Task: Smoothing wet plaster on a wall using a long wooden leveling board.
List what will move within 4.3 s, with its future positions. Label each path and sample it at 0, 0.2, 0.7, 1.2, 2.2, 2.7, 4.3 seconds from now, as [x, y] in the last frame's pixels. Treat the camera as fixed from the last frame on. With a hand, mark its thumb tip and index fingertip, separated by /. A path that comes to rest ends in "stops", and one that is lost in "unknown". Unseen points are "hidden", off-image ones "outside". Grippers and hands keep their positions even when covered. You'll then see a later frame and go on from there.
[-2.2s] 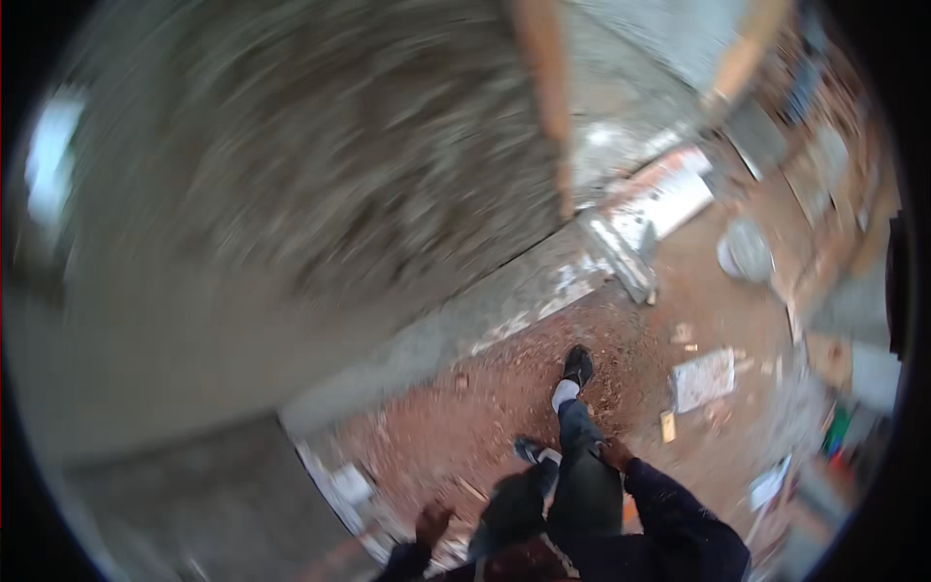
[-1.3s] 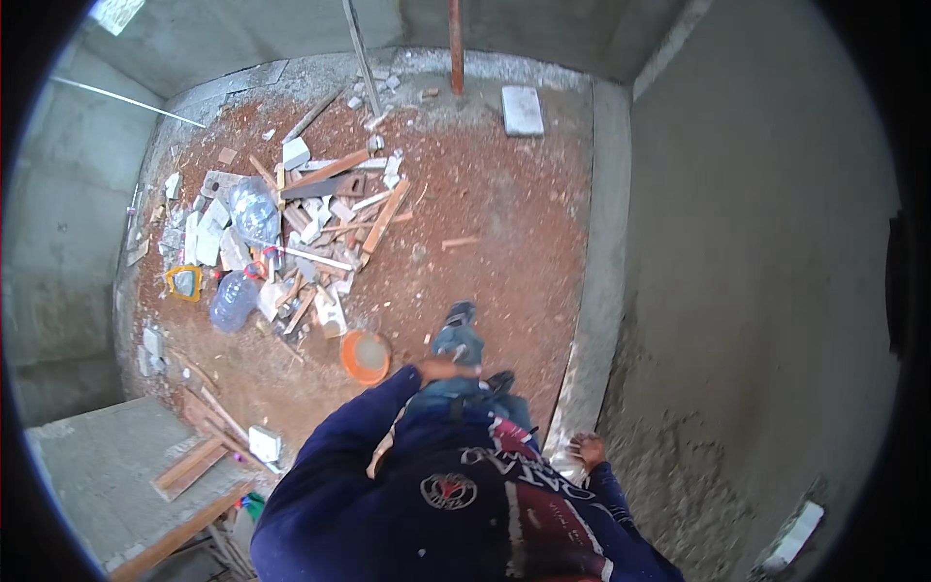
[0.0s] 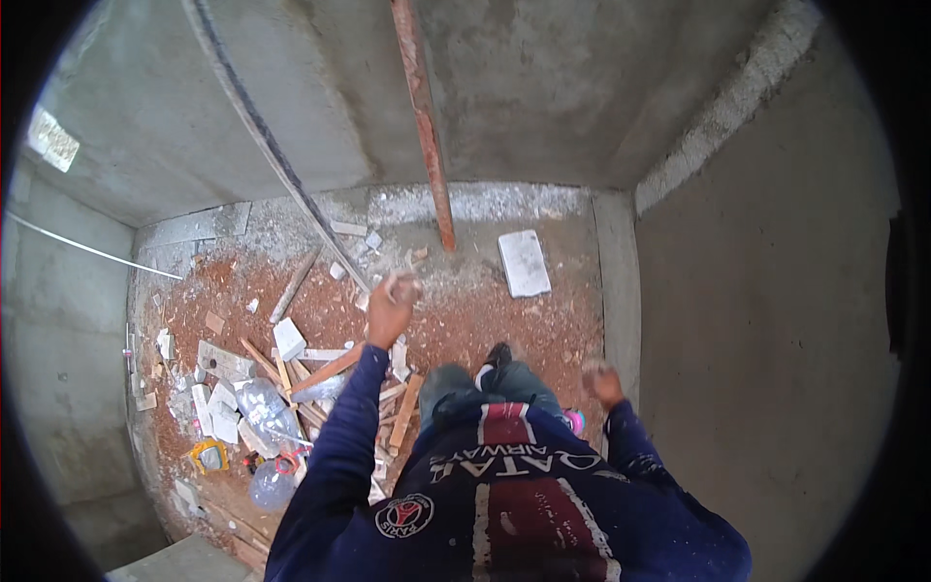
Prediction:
long reddish wooden leveling board: [419, 90] [419, 90] [419, 90] [417, 93] [653, 397] [653, 444] [630, 474]
left hand: [413, 287]/[414, 280] [403, 200]/[401, 196] [384, 42]/[385, 49] [420, 62]/[408, 80] [762, 226]/[743, 204] [733, 346]/[720, 331] [652, 393]/[645, 383]
right hand: [588, 376]/[588, 376] [601, 318]/[598, 317] [515, 454]/[511, 452] [505, 397]/[503, 402] [576, 461]/[578, 420] [597, 536]/[605, 517] [617, 558]/[615, 552]

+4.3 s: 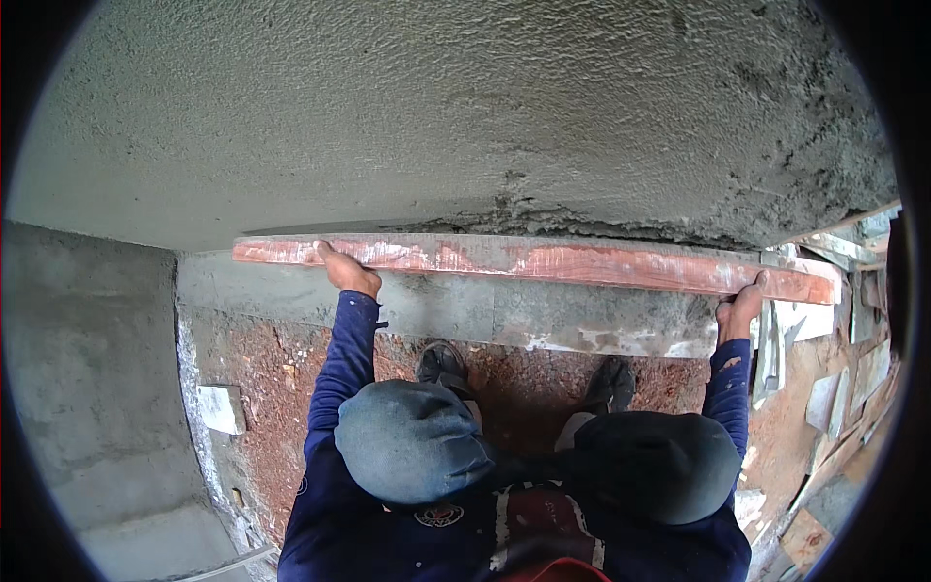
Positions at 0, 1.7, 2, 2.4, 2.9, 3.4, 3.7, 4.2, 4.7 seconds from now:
long reddish wooden leveling board: [535, 259] [588, 260] [559, 258] [523, 253] [529, 252] [523, 253] [540, 257] [520, 250] [539, 251]
left hand: [320, 242]/[330, 245] [316, 236]/[328, 231] [311, 232]/[325, 223] [306, 236]/[317, 233] [335, 237]/[341, 239] [327, 244]/[336, 238] [349, 245]/[364, 247] [323, 237]/[333, 240] [350, 233]/[359, 238]
right hand: [765, 271]/[748, 266] [720, 266]/[704, 264] [734, 262]/[707, 263] [724, 256]/[705, 255] [752, 256]/[736, 250] [742, 251]/[727, 252] [752, 254]/[738, 251] [728, 252]/[711, 249] [751, 255]/[740, 253]

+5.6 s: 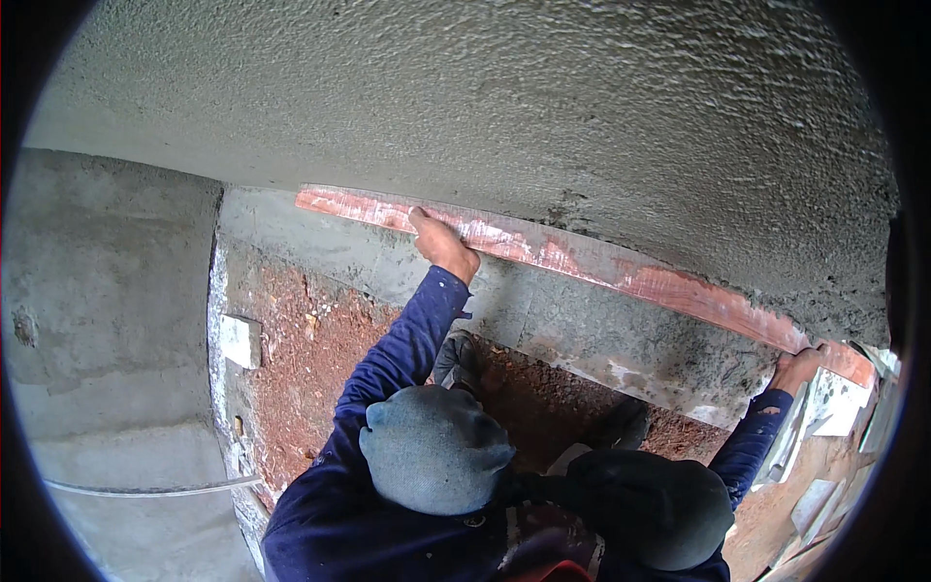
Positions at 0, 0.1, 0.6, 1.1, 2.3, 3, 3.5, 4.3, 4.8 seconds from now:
long reddish wooden leveling board: [608, 268] [609, 271] [613, 276] [640, 283] [681, 288] [694, 299] [641, 285] [649, 282] [625, 277]
left hand: [416, 210]/[435, 214] [414, 213]/[431, 208] [414, 215]/[431, 213] [383, 211]/[404, 203] [378, 196]/[395, 185] [401, 196]/[420, 186] [338, 193]/[355, 183] [363, 198]/[383, 187] [331, 195]/[349, 185]
right hand: [824, 342]/[815, 328] [822, 342]/[814, 329] [817, 337]/[811, 326] [799, 336]/[786, 334] [802, 340]/[789, 331] [828, 359]/[810, 345] [780, 343]/[766, 326] [823, 353]/[808, 337] [797, 343]/[776, 332]

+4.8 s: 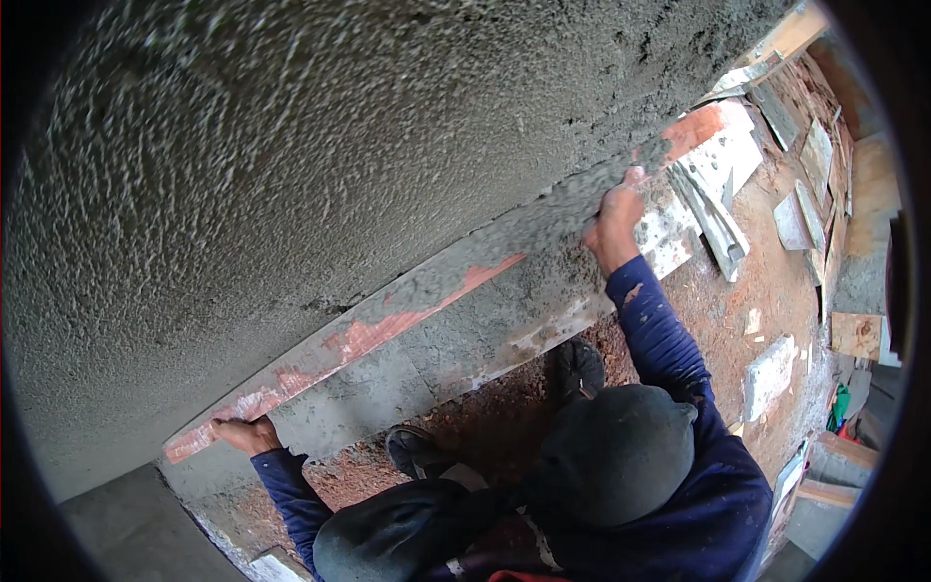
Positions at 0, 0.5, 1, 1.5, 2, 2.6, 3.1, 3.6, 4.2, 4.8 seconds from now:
long reddish wooden leveling board: [444, 281] [432, 280] [379, 315] [456, 267] [529, 214] [461, 259] [494, 237] [540, 205] [450, 256] [510, 212]
left hand: [212, 412]/[218, 393] [255, 389]/[261, 357] [220, 411]/[227, 392] [206, 416]/[213, 400] [227, 388]/[236, 353] [191, 425]/[200, 406] [200, 417]/[206, 395] [232, 386]/[240, 347] [179, 436]/[187, 415] [187, 412]/[194, 382]
right hand: [640, 167]/[615, 178] [708, 123]/[693, 120] [651, 155]/[632, 149] [658, 159]/[633, 164] [730, 105]/[715, 106] [599, 190]/[579, 197] [663, 149]/[640, 160] [733, 105]/[718, 106] [625, 169]/[602, 176] [711, 119]/[686, 121]

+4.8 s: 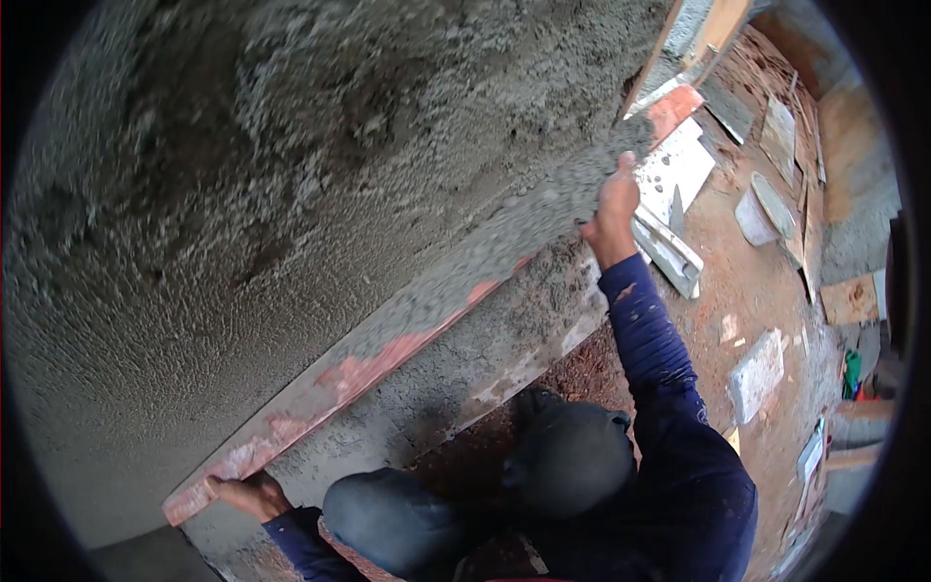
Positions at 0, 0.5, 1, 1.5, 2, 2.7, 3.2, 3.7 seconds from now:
long reddish wooden leveling board: [426, 303] [429, 298] [414, 326] [400, 355] [398, 332] [384, 404] [426, 351] [424, 346]
left hand: [207, 471]/[211, 447] [235, 446]/[240, 412] [233, 465]/[235, 446] [221, 485]/[225, 470] [228, 480]/[236, 455] [296, 477]/[301, 462] [270, 470]/[277, 455] [250, 469]/[255, 451]
right hand: [630, 155]/[608, 161] [686, 101]/[667, 95] [604, 186]/[583, 186] [536, 258]/[523, 257] [623, 137]/[621, 144] [615, 187]/[598, 188] [575, 226]/[563, 230] [599, 202]/[582, 209]

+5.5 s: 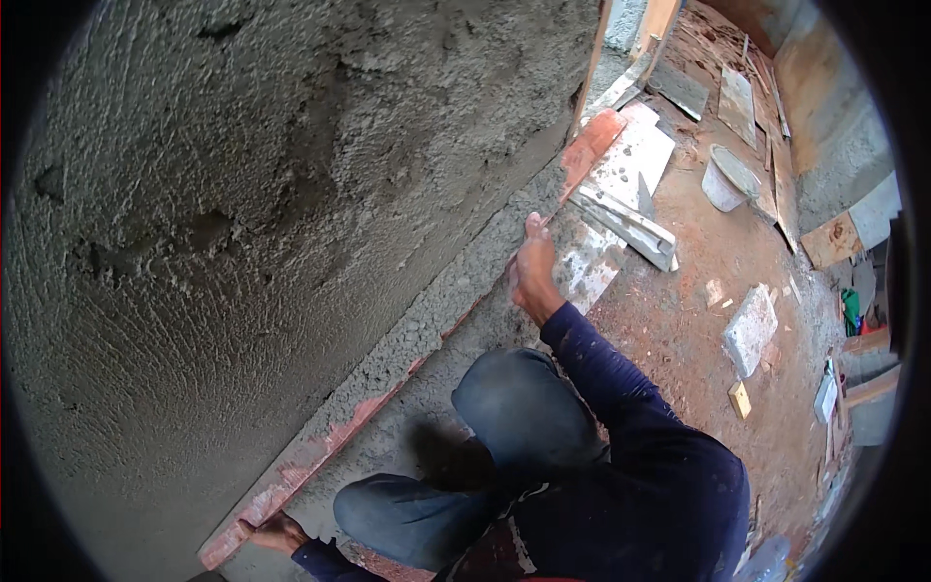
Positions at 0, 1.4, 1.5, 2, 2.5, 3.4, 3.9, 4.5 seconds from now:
long reddish wooden leveling board: [407, 346] [375, 422] [373, 421] [399, 379] [361, 409] [394, 382] [421, 386] [415, 375]
left hand: [235, 523]/[237, 509] [282, 524]/[286, 511] [281, 531]/[282, 515] [264, 521]/[262, 507] [257, 509]/[253, 493] [274, 515]/[276, 487] [284, 520]/[286, 503] [274, 506]/[276, 492]
right hand: [529, 219]/[516, 229] [569, 171]/[554, 177] [544, 198]/[531, 203] [538, 227]/[527, 237] [549, 195]/[533, 197] [632, 100]/[616, 99] [546, 241]/[536, 249] [531, 244]/[520, 249]

